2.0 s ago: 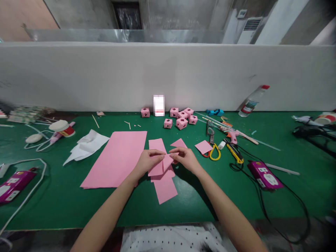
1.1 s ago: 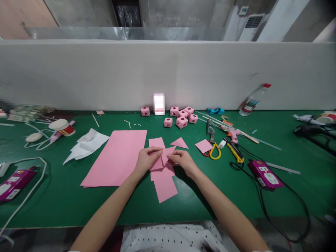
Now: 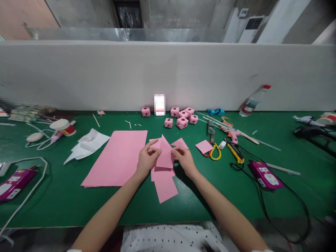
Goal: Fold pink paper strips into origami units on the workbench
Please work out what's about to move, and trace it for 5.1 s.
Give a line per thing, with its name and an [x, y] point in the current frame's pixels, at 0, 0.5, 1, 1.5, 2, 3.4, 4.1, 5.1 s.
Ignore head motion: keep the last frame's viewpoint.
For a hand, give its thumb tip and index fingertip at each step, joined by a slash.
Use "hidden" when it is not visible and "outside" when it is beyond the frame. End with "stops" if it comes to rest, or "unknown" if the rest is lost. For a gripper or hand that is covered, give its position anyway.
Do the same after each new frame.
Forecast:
pink paper strip: [164, 153] [162, 161] [161, 160] [163, 163] [164, 165] [165, 173] stops
left hand: [161, 150]/[157, 140] [165, 153]/[160, 142] [164, 153]/[159, 142] [165, 153]/[161, 143] [166, 154]/[162, 144] [166, 153]/[164, 144] [164, 152]/[166, 148] [166, 153]/[164, 149]
right hand: [171, 150]/[171, 152] [166, 156]/[167, 159] [166, 156]/[168, 160] [166, 158]/[168, 161] [166, 157]/[169, 161] [166, 158]/[168, 164] stops

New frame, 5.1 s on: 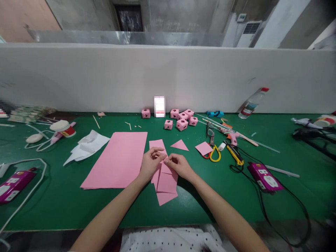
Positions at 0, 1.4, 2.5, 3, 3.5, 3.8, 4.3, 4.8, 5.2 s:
pink paper strip: [167, 176] [171, 175] [173, 176] [171, 176] [172, 175] [174, 176] [175, 176] [174, 173] [172, 171]
left hand: [166, 155]/[164, 150] [165, 155]/[163, 149] [167, 157]/[167, 159] [167, 156]/[166, 159] [167, 156]/[169, 154] [169, 158]/[172, 155] [167, 158]/[169, 155] [166, 154]/[166, 158] [166, 155]/[166, 158]
right hand: [164, 161]/[168, 165] [166, 158]/[167, 162] [167, 159]/[168, 163] [166, 159]/[167, 163] [168, 158]/[168, 159] [169, 158]/[170, 153] [168, 160]/[168, 156] [167, 159]/[169, 153] [168, 157]/[170, 159]

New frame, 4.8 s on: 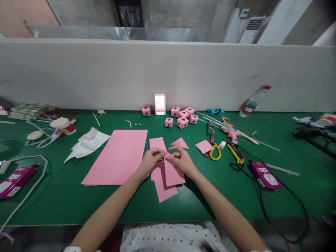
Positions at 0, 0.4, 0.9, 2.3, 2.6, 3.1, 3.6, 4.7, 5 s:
pink paper strip: [174, 171] [172, 169] [170, 170] [162, 165] [170, 169] [159, 158] [172, 159] [175, 157] [175, 158]
left hand: [166, 152]/[166, 156] [166, 153]/[166, 156] [166, 155]/[165, 158] [160, 147]/[158, 151] [169, 154]/[165, 158] [152, 143]/[149, 149] [165, 155]/[163, 157] [162, 150]/[162, 149] [161, 150]/[162, 149]
right hand: [167, 157]/[169, 151] [168, 155]/[171, 157] [169, 157]/[169, 159] [170, 156]/[171, 158] [169, 155]/[170, 157] [173, 153]/[173, 155] [172, 152]/[171, 153] [176, 147]/[174, 148] [175, 149]/[173, 150]

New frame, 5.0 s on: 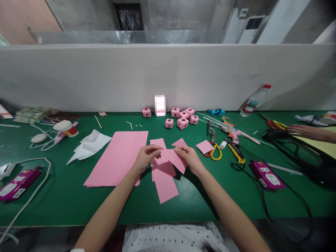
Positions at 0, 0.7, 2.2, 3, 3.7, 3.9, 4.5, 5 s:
pink paper strip: [175, 159] [173, 167] [169, 155] [167, 158] stops
left hand: [162, 151]/[162, 149] [160, 148]/[160, 150] [168, 155]/[170, 151] [167, 153]/[169, 150] [165, 152]/[164, 151] [166, 153]/[166, 152] [165, 152]/[166, 152] [165, 150]/[166, 151]
right hand: [175, 149]/[174, 151] [167, 160]/[169, 161] [173, 149]/[172, 149] [173, 151]/[172, 152] [170, 154]/[170, 154] stops

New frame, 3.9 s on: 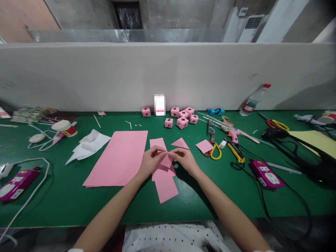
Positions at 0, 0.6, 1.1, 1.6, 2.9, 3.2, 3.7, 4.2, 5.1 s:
right hand: [170, 154]/[169, 155] [171, 152]/[170, 154] [171, 152]/[171, 156] [172, 152]/[170, 147] [169, 154]/[168, 154] [172, 153]/[171, 154] [171, 151]/[171, 152] [174, 150]/[173, 146] [171, 153]/[169, 151]

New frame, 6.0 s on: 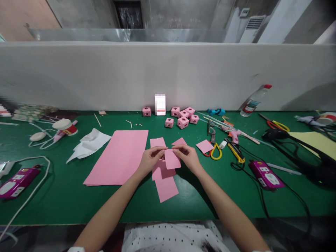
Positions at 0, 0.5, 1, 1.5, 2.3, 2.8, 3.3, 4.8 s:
pink paper strip: [172, 159] [172, 160] [171, 162] [171, 162] [170, 159] [169, 158] [167, 170] [169, 165]
left hand: [165, 152]/[167, 149] [165, 152]/[167, 149] [165, 152]/[168, 150] [166, 154]/[168, 152] [165, 152]/[166, 151] [164, 151]/[165, 150] [168, 156]/[169, 155] [168, 156]/[167, 159]
right hand: [174, 151]/[172, 149] [173, 151]/[171, 150] [171, 154]/[169, 151] [170, 154]/[168, 152] [174, 149]/[173, 151] [172, 151]/[172, 152] [167, 160]/[169, 162] [169, 157]/[170, 160]

